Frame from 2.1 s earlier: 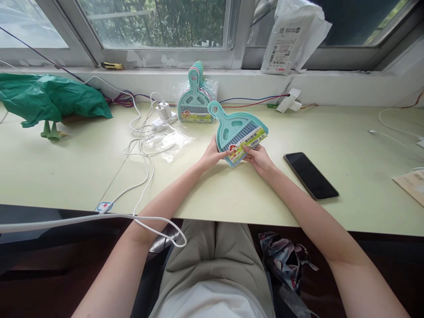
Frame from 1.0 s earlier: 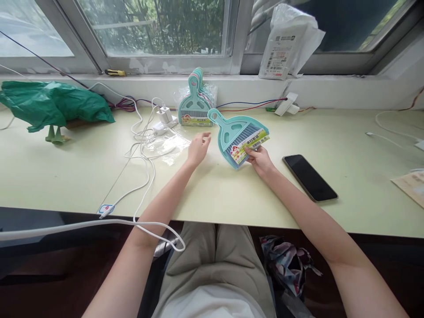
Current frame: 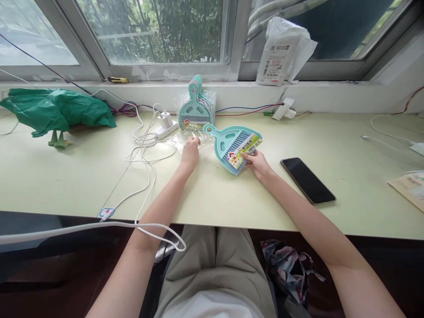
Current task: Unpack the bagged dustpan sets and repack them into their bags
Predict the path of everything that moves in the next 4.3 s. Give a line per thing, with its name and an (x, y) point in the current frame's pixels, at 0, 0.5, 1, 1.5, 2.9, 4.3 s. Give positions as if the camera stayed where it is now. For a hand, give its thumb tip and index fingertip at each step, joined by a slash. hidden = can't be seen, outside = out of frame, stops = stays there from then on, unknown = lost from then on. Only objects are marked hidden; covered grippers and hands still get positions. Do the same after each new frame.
teal dustpan and brush set with yellow label: (235, 147) (233, 150) (234, 148) (238, 142) (241, 137) (242, 135)
clear plastic bag: (187, 140) (197, 135) (207, 137) (219, 125) (229, 123) (232, 121)
left hand: (192, 149)/(202, 146) (198, 141)/(205, 137) (219, 149)/(227, 145) (223, 147)/(225, 134) (236, 158)/(219, 135) (238, 154)/(214, 132)
right hand: (240, 153)/(242, 150) (238, 154)/(241, 152) (237, 154)/(240, 151) (242, 150)/(245, 147) (244, 149)/(248, 145) (245, 148)/(249, 144)

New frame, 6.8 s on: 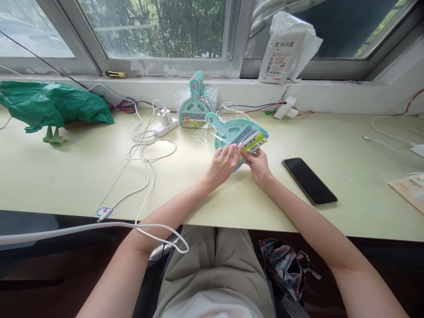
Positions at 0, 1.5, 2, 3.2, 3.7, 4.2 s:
teal dustpan and brush set with yellow label: (238, 140) (223, 153) (222, 154) (222, 155) (234, 141) (246, 134)
clear plastic bag: (227, 128) (207, 150) (207, 150) (208, 151) (224, 135) (240, 124)
left hand: (232, 159)/(241, 145) (231, 156)/(235, 143) (231, 155)/(233, 141) (228, 157)/(234, 142) (231, 154)/(238, 141) (232, 144)/(219, 133)
right hand: (241, 151)/(245, 147) (231, 161)/(232, 154) (230, 162)/(232, 156) (230, 162)/(233, 156) (240, 152)/(243, 148) (248, 146)/(252, 143)

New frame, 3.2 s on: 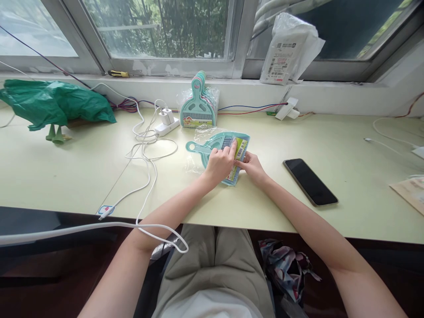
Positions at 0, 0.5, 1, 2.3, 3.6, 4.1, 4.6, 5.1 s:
teal dustpan and brush set with yellow label: (223, 155) (235, 141) (247, 134) (246, 133) (241, 134) stops
clear plastic bag: (209, 151) (225, 135) (241, 124) (245, 132) (240, 134) stops
left hand: (229, 157)/(235, 142) (233, 154)/(239, 141) (233, 144)/(220, 133) (236, 148)/(236, 137) (236, 152)/(230, 144) stops
right hand: (231, 161)/(234, 156) (241, 152)/(244, 148) (249, 146)/(253, 143) (249, 146)/(252, 144) (244, 151)/(245, 145) stops

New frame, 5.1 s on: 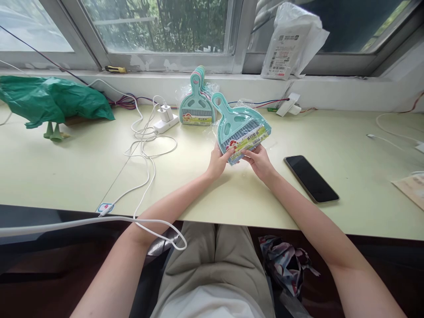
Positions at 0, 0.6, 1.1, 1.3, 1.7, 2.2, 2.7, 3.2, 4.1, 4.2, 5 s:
teal dustpan and brush set with yellow label: (241, 130) (242, 130) (239, 128) (234, 129) (221, 132) (229, 138) (233, 141) (234, 141) (236, 136) (236, 135) (238, 133)
clear plastic bag: (240, 130) (241, 130) (238, 129) (233, 131) (221, 133) (229, 139) (233, 142) (234, 142) (236, 137) (236, 136) (238, 134)
left hand: (237, 148)/(231, 140) (238, 148)/(231, 140) (232, 145)/(227, 136) (226, 142)/(224, 135) (210, 138)/(212, 135) (215, 144)/(218, 144) (223, 152)/(224, 147) (222, 155)/(224, 144) (225, 147)/(223, 141) (224, 145)/(222, 140) (224, 144)/(221, 135)
right hand: (242, 150)/(245, 142) (246, 145)/(246, 142) (250, 139)/(243, 145) (255, 137)/(245, 148) (252, 145)/(248, 131) (254, 140)/(245, 143) (260, 138)/(252, 142) (253, 144)/(252, 140) (253, 144)/(253, 135) (253, 144)/(254, 134) (255, 142)/(257, 136)

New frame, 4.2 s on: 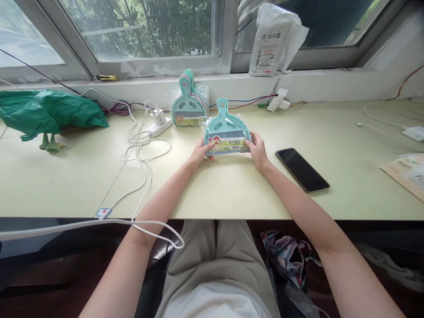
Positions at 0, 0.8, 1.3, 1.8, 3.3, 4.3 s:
teal dustpan and brush set with yellow label: (226, 133) (228, 131) (227, 133) (227, 131) (185, 112) (186, 113)
clear plastic bag: (226, 134) (228, 132) (227, 134) (227, 132) (185, 113) (186, 114)
left hand: (216, 144)/(214, 139) (216, 143)/(213, 134) (213, 143)/(208, 137) (210, 141)/(211, 137) (173, 137)/(176, 133) (188, 142)/(192, 138)
right hand: (244, 141)/(245, 131) (246, 138)/(248, 133) (233, 148)/(244, 138) (237, 144)/(243, 138) (202, 123)/(203, 115) (211, 134)/(210, 127)

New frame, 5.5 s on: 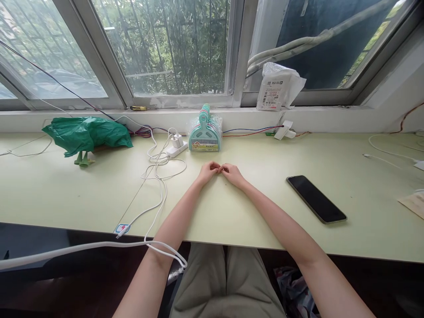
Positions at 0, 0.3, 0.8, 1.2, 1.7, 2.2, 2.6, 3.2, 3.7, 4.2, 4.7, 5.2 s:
teal dustpan and brush set with yellow label: (204, 138) (204, 138) (204, 138) (205, 142) (214, 157) (224, 162) (225, 161) (226, 158) (234, 162) (232, 165) (244, 158) (240, 160)
clear plastic bag: (204, 139) (204, 139) (204, 139) (205, 143) (214, 159) (224, 163) (225, 163) (225, 160) (232, 163) (223, 161) (170, 145) (167, 151)
left hand: (218, 171)/(220, 168) (216, 168)/(217, 163) (216, 166)/(218, 164) (205, 159)/(207, 158) (205, 154)/(206, 152) (215, 158)/(216, 155) (213, 157)/(214, 154) (215, 162)/(217, 157) (219, 166)/(223, 165) (212, 156)/(215, 159) (171, 160)/(163, 154) (212, 155)/(213, 151)
right hand: (224, 171)/(218, 173) (227, 163)/(223, 161) (217, 154)/(218, 147) (220, 156)/(218, 155) (231, 167)/(227, 165) (246, 168)/(242, 156) (242, 170)/(239, 170) (239, 168)/(241, 163) (244, 166)/(251, 160) (242, 167)/(248, 160) (252, 162)/(258, 159) (249, 163)/(255, 160)

